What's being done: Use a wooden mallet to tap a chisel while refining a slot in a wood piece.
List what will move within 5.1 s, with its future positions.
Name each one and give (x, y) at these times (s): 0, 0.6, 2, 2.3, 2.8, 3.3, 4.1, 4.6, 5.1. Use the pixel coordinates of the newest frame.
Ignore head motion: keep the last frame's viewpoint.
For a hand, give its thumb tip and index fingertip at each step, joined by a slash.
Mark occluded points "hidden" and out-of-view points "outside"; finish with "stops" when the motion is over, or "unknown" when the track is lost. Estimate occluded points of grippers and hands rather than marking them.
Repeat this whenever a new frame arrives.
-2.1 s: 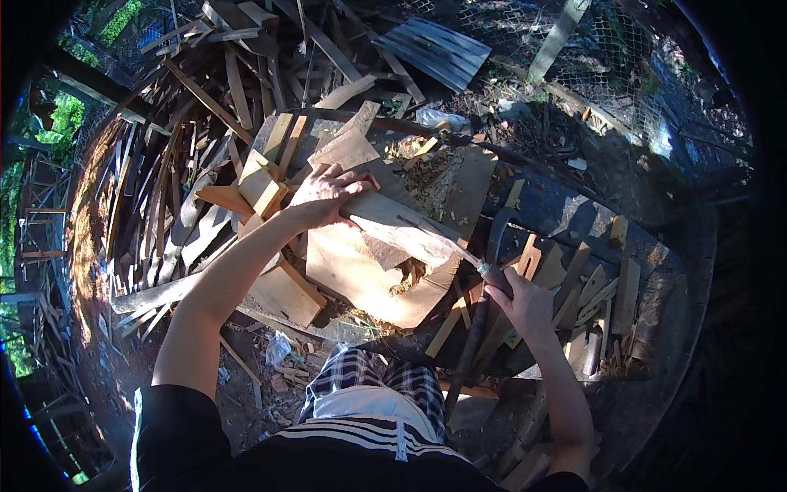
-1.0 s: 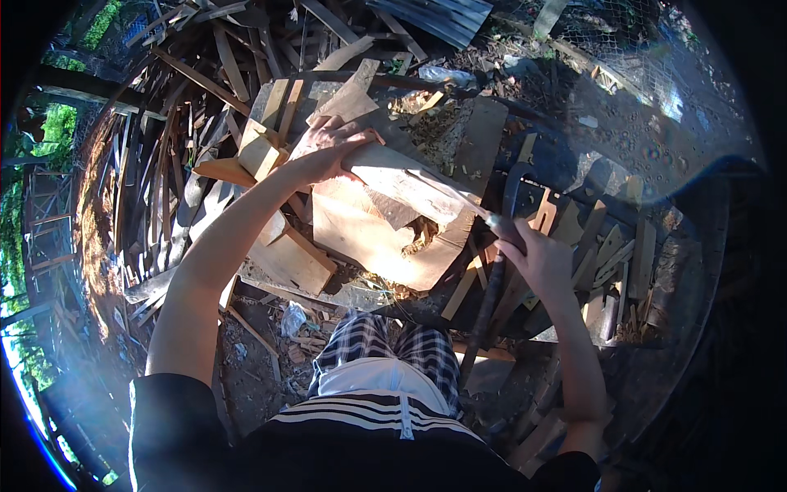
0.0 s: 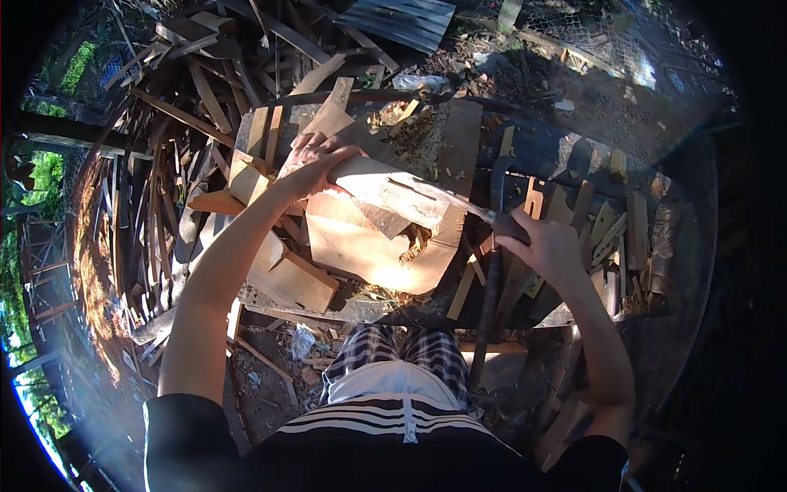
wood-handled chisel: (482, 213) (514, 217) (489, 304) (501, 317) (520, 308) (492, 317) (346, 233) (385, 131) (382, 129)
pale slotted wood block: (386, 188) (392, 185) (382, 200) (388, 209) (405, 216) (394, 193) (380, 194) stops
long slotted wooden beam (mallet): (520, 264) (520, 264) (520, 264) (520, 264) (520, 264) (520, 264) (520, 264) (520, 264) (531, 253)
left hand: (345, 194)/(362, 150) (341, 196)/(363, 147) (351, 228)/(341, 181) (350, 228)/(335, 189) (359, 242)/(349, 189) (368, 202)/(385, 153) (358, 165)/(343, 198) (394, 70)/(387, 88) (394, 80)/(386, 100)
right hand: (500, 240)/(520, 222) (514, 259)/(523, 248) (484, 339)/(489, 338) (492, 349)/(502, 341) (511, 332)/(520, 325) (482, 351)/(493, 341) (478, 338)/(484, 323) (491, 302)/(509, 282) (504, 288)/(532, 272)

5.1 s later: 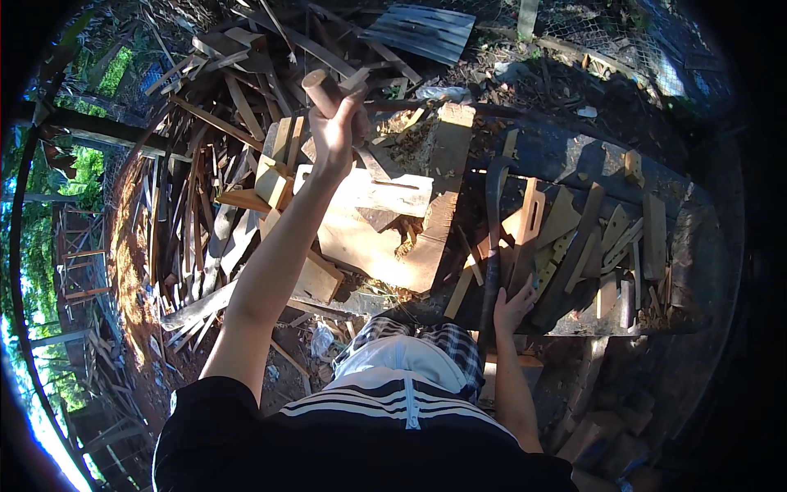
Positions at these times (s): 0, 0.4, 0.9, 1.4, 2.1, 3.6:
wood-handled chisel: (352, 133) (364, 132) (384, 117) (395, 119) (357, 128) (349, 129)
long slotted wooden beam (mallet): (523, 250) (522, 250) (514, 210) (474, 125) (503, 209) (464, 247)
left hand: (357, 92)/(354, 109) (375, 97)/(374, 104) (413, 102)/(401, 112) (421, 118)/(414, 111) (382, 97)/(371, 115) (358, 90)/(360, 105)
right hand: (505, 290)/(532, 273) (502, 290)/(529, 279) (511, 247)/(533, 218) (449, 179)/(482, 95) (489, 247)/(518, 205) (460, 268)/(486, 235)

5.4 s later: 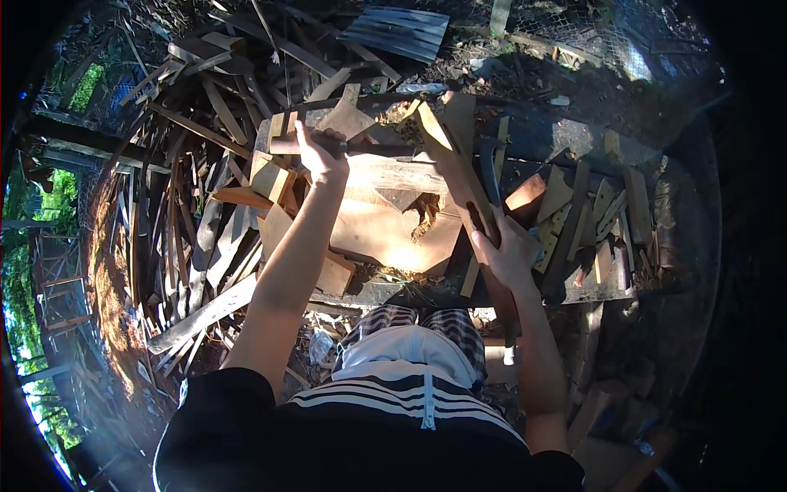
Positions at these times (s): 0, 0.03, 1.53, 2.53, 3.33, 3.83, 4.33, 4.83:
wood-handled chisel: (346, 149) (346, 148) (396, 106) (365, 115) (360, 146) (387, 121) (399, 117) (426, 117)
long slotted wooden beam (mallet): (478, 215) (479, 215) (480, 213) (514, 154) (468, 206) (496, 213) (496, 209) (504, 205)
left hand: (297, 119)/(319, 131) (297, 121)/(319, 133) (415, 82)/(411, 99) (359, 79)/(355, 92) (337, 119)/(340, 129) (390, 89)/(391, 98) (417, 97)/(412, 96) (453, 113)/(443, 114)
right hand: (479, 234)/(494, 204) (479, 234)/(493, 204) (485, 237)/(495, 208) (514, 181)/(528, 144) (471, 233)/(472, 212) (498, 236)/(495, 220) (498, 236)/(499, 218) (505, 235)/(508, 214)

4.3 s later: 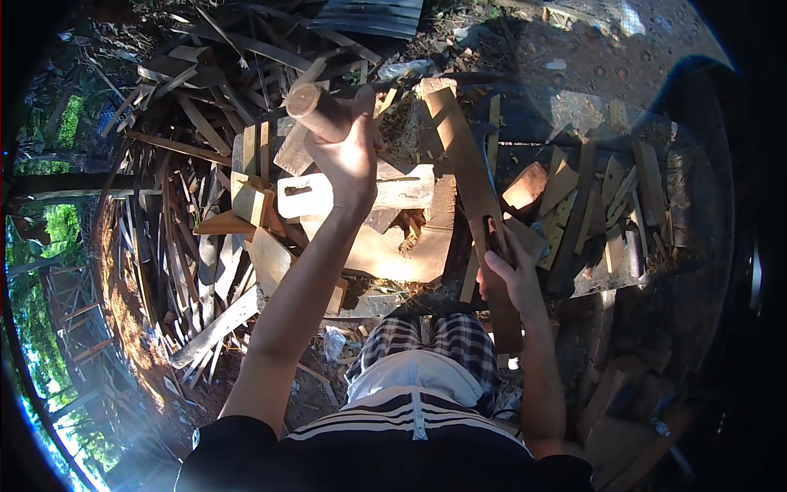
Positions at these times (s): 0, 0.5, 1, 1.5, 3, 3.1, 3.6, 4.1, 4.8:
wood-handled chisel: (349, 140) (381, 136) (401, 136) (440, 165) (377, 167) (362, 171) (325, 171) (342, 153) (355, 155)
pale slotted wood block: (374, 191) (374, 191) (374, 191) (374, 191) (374, 191) (374, 191) (355, 190) (321, 191) (327, 191)
long slotted wooden beam (mallet): (486, 219) (493, 216) (501, 218) (615, 235) (503, 212) (489, 221) (460, 236) stops
left hand: (368, 110)/(362, 110) (415, 124)/(401, 128) (434, 130)/(420, 123) (466, 160)/(456, 150) (417, 149)/(403, 148) (396, 138)/(387, 157) (346, 137)/(336, 153) (365, 127)/(352, 134) (384, 138)/(371, 137)
right hand: (488, 254)/(490, 226) (495, 254)/(499, 224) (502, 261)/(512, 226) (564, 289)/(605, 245) (508, 257)/(524, 226) (494, 267)/(508, 234) (465, 273)/(476, 246) stops

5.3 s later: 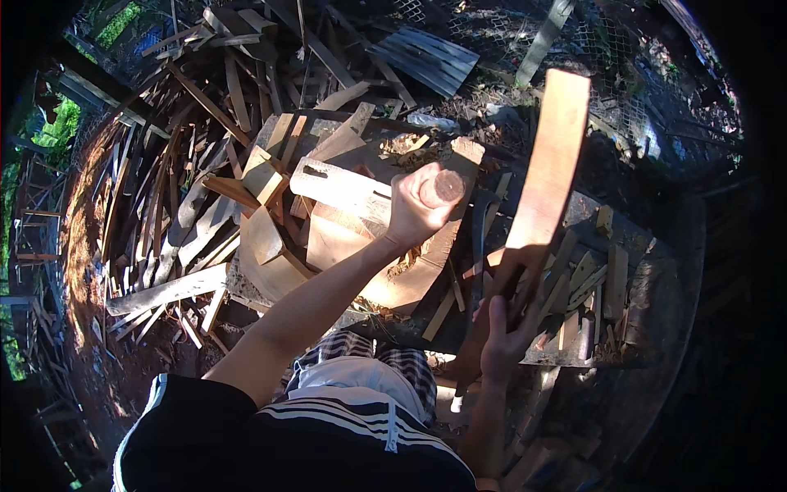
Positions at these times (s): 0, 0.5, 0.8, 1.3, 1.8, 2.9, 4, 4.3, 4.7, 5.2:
wood-handled chisel: (425, 199) (459, 214) (464, 215) (451, 211) (377, 143) (424, 148) (387, 132) (382, 130) (397, 172) (389, 183)
pale slotted wood block: (357, 196) (357, 196) (357, 196) (357, 196) (369, 197) (369, 191) (375, 195) (377, 194) (378, 201) (354, 181)
long slotted wooden beam (mallet): (523, 256) (584, 286) (586, 277) (521, 258) (453, 267) (504, 246) (456, 268) (450, 272) (457, 278) (458, 282)
left hand: (457, 194)/(438, 192) (489, 219)/(480, 204) (490, 217)/(484, 201) (481, 209)/(470, 200) (399, 122)/(391, 128) (456, 151)/(442, 124) (407, 107)/(402, 123) (406, 92)/(393, 115) (425, 152)/(412, 159) (423, 175)/(406, 175)
right hand: (502, 299)/(531, 275) (524, 343)/(581, 314) (530, 336)/(584, 310) (502, 314)/(540, 279) (449, 306)/(473, 276) (490, 291)/(521, 259) (450, 296)/(473, 268) (446, 303)/(468, 278) (453, 309)/(476, 283) (453, 314)/(476, 290)

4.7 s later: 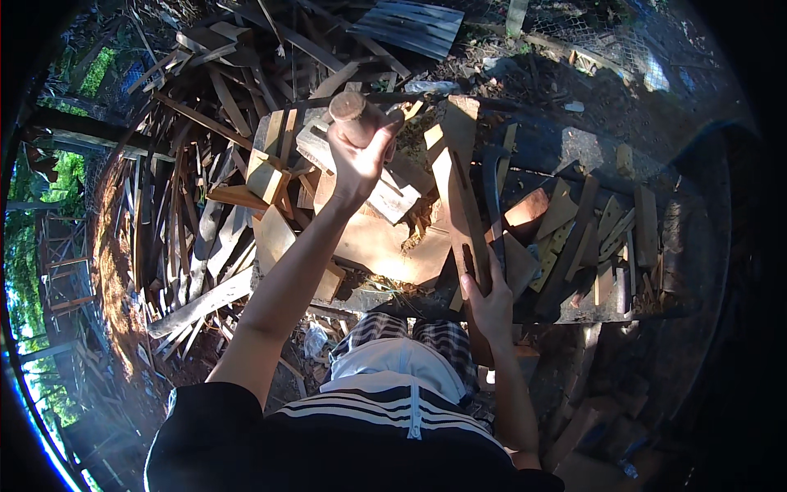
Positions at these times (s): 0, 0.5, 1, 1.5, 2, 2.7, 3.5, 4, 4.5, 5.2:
wood-handled chisel: (371, 145) (367, 158) (375, 169) (393, 179) (398, 169) (328, 141) (384, 118) (401, 102) (417, 107) (328, 123)
pale slotted wood block: (369, 178) (343, 163) (343, 163) (343, 163) (343, 163) (360, 169) stops
long slotted wooden beam (mallet): (469, 242) (470, 247) (471, 245) (453, 234) (464, 241) (476, 236) (482, 232) (501, 205) (513, 156) (446, 224)
left hand: (395, 118)/(385, 128) (398, 142)/(383, 146) (409, 159)/(397, 154) (428, 176)/(413, 148) (429, 164)/(417, 144) (319, 106)/(323, 118) (407, 90)/(398, 109) (423, 81)/(410, 82) (449, 99)/(434, 79) (308, 72)/(308, 83)
right hand: (468, 276)/(490, 245) (469, 281)/(491, 252) (469, 283)/(493, 253) (471, 287)/(507, 227) (461, 299)/(501, 246) (470, 277)/(494, 246) (478, 274)/(500, 246) (494, 246)/(525, 207) (513, 200)/(545, 131) (443, 245)/(464, 219)

